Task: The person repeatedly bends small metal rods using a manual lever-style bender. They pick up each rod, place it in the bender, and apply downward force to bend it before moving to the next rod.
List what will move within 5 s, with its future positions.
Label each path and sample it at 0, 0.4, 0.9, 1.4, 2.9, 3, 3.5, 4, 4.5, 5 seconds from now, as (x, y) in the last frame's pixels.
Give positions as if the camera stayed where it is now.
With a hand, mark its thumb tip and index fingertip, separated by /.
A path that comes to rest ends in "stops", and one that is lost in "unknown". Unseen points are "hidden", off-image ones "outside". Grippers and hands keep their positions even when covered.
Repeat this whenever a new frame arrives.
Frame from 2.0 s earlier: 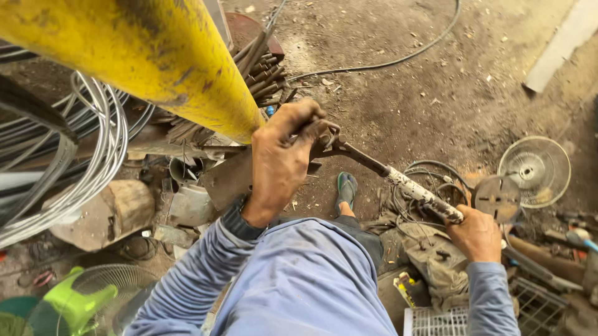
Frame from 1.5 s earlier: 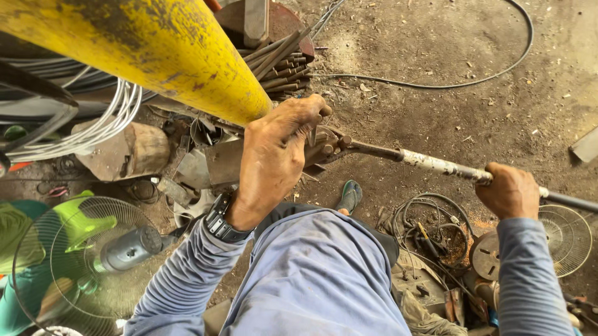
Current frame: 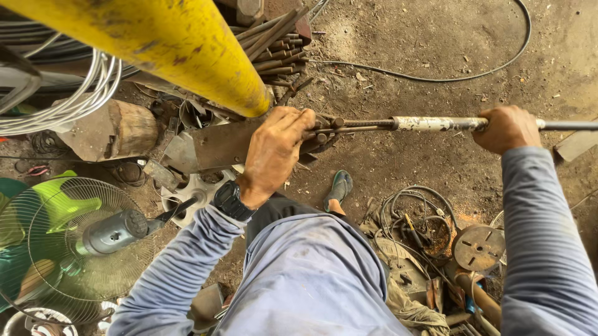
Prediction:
long bender lever with white sleeve: (441, 123) (457, 141) (388, 247) (328, 271) (424, 198) (425, 199) (428, 176) (427, 162) (434, 156) (437, 116)
small metal rod: (344, 130) (346, 130) (313, 144) (313, 144) hidden hidden hidden hidden hidden hidden
left hand: (303, 133)/(313, 112) (298, 133)/(304, 111) (359, 223)/(376, 217) (327, 250)/(327, 241) (261, 162)/(265, 160) (285, 184)/(290, 180) (286, 57)/(281, 5) (287, 16)/outside (395, 73)/(412, 52) (331, 129)/(351, 122)
right hand: (475, 130)/(476, 125) (490, 161)/(491, 156) (405, 266)/(405, 273) (322, 295)/(325, 304) (439, 228)/(444, 228) (442, 220)/(448, 223) (459, 193)/(464, 198) (462, 177)/(465, 186) (471, 167)/(475, 175) (480, 116)/(478, 114)

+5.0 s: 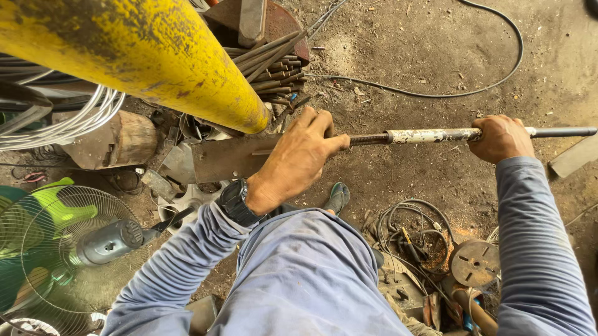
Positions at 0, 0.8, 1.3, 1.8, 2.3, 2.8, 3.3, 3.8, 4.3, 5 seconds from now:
long bender lever with white sleeve: (434, 135) (437, 132) (438, 132) (444, 144) (451, 188) (328, 243) (378, 245) (419, 201) (426, 150) (428, 132)
small metal rod: (273, 150) (322, 143) (322, 142) (311, 143) (313, 140) (316, 137) (319, 134) (310, 131) (322, 137) (316, 135)
left hand: (327, 151)/(347, 145) (290, 150)/(311, 135) (290, 153)/(310, 135) (291, 148)/(302, 138) (305, 116)/(312, 111) (314, 108)/(323, 95) (280, 146)/(299, 133) (301, 118)/(313, 97) (310, 140)/(336, 110) (362, 146)/(373, 130)
right hand: (475, 137)/(473, 136) (473, 138)/(474, 128) (468, 138)/(471, 131) (477, 153)/(479, 149) (467, 223)/(474, 218) (298, 291)/(303, 302) (374, 280)/(382, 285) (443, 224)/(455, 229) (468, 152)/(473, 162) (466, 136)/(472, 135)

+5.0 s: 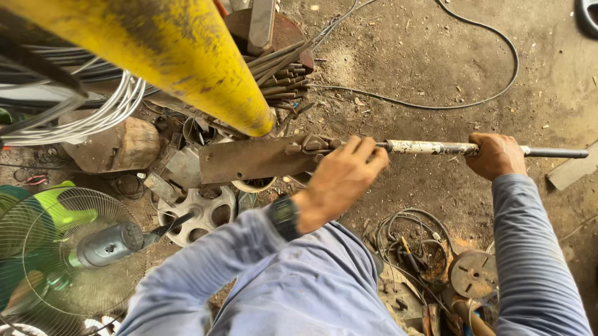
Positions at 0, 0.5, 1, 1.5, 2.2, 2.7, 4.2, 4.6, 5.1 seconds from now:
long bender lever with white sleeve: (431, 147) (433, 150) (436, 157) (448, 182) (340, 245) (344, 254) (387, 216) (412, 243) (419, 230)
small metal rod: (320, 151) (336, 151) (337, 151) (330, 139) (333, 144) (311, 166) hidden hidden hidden
left hand: (367, 164)/(377, 148) (306, 155)/(312, 128) (304, 153)/(310, 135) (303, 132)/(307, 120) (316, 114)/(320, 111) (293, 201)/(293, 196) (533, 277)/(535, 254) (244, 207)/(245, 206) (265, 212)/(273, 207)
right hand: (469, 152)/(475, 152) (462, 161)/(464, 149) (470, 165)/(468, 158) (477, 213)/(478, 206) (316, 297)/(321, 304) (329, 295)/(331, 306) (401, 275)/(411, 286) (430, 273)/(432, 283) (434, 256)/(444, 268)

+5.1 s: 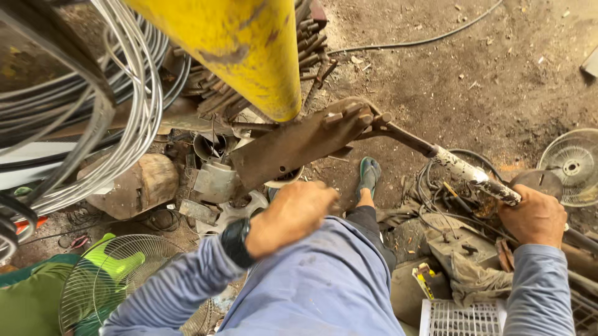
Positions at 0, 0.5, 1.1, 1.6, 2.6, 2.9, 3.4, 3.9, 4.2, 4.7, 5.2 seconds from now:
long bender lever with white sleeve: (472, 175) (473, 143) (467, 135) (464, 98) (456, 76) (454, 76) (452, 73) (460, 85) (465, 89) (464, 87) (461, 84)
left hand: (321, 209)/(327, 202) (322, 51)/outside (330, 4)/outside (404, 105)/(428, 78) (355, 132)/(366, 102) (356, 127)/(369, 102) (357, 124)/(362, 108) (354, 120)/(358, 108) (354, 121)/(358, 109) (348, 127)/(359, 112) (345, 128)/(357, 109)
right hand: (498, 195)/(512, 203) (515, 153)/(524, 155) (507, 148)/(521, 147) (515, 89)/(526, 96) (499, 65)/(501, 65) (498, 65)/(500, 65) (494, 66)/(490, 56) (503, 77)/(496, 69) (510, 85)/(502, 76) (508, 81)/(503, 79) (506, 75)/(501, 72)

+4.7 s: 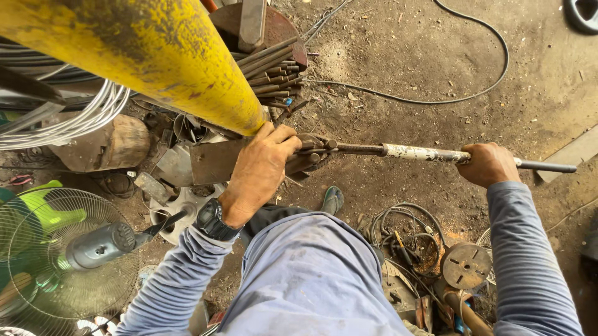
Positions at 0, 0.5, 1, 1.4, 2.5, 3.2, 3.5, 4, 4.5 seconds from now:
long bender lever with white sleeve: (426, 153) (424, 149) (445, 150) (414, 215) (397, 223) (413, 150) (410, 135) (413, 132) (414, 138)
small metal rod: (310, 151) (310, 153) (303, 147) (303, 145) (301, 137) (317, 136) (333, 141) (311, 139) (338, 142)
left hand: (285, 156)/(298, 147) (283, 156)/(298, 144) (282, 147)/(294, 140) (300, 115)/(303, 112) (301, 133)/(299, 117) (307, 133)/(327, 108) (315, 143)/(338, 113) (358, 152)/(362, 138) (302, 147)/(310, 126)
right hand: (462, 160)/(460, 157) (462, 154)/(460, 151) (481, 164)/(482, 158) (422, 262)/(431, 269) (414, 252)/(421, 248) (454, 157)/(458, 164) (453, 137)/(453, 138) (453, 134)/(454, 129) (457, 139)/(457, 142)

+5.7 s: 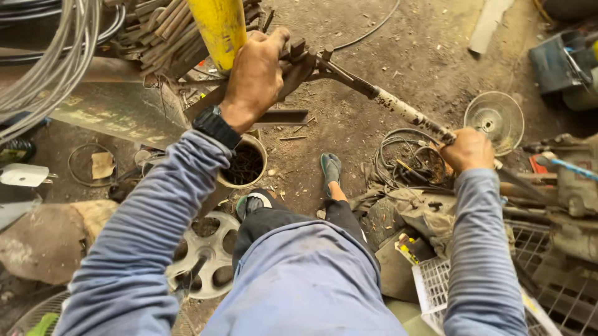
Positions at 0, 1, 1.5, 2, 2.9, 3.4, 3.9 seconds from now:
long bender lever with white sleeve: (412, 114) (386, 148) (405, 113) (403, 99) (381, 92) (378, 65) (361, 41)
small metal rod: (320, 61) (295, 64) hidden hidden hidden hidden hidden
small metal rod: hidden hidden hidden hidden hidden (282, 41) (304, 37)
left hand: (279, 57)/(286, 35) (313, 87)/(318, 88) (278, 172)/(279, 172) (303, 123)/(304, 114) outside (332, 12)/outside (292, 47)/(294, 17)
right hand: (446, 144)/(454, 145) (407, 175)/(414, 174) (430, 124)/(438, 125) (432, 100)/(439, 99) (417, 87)/(427, 87) (409, 48)/(418, 50) (391, 20)/(389, 18)

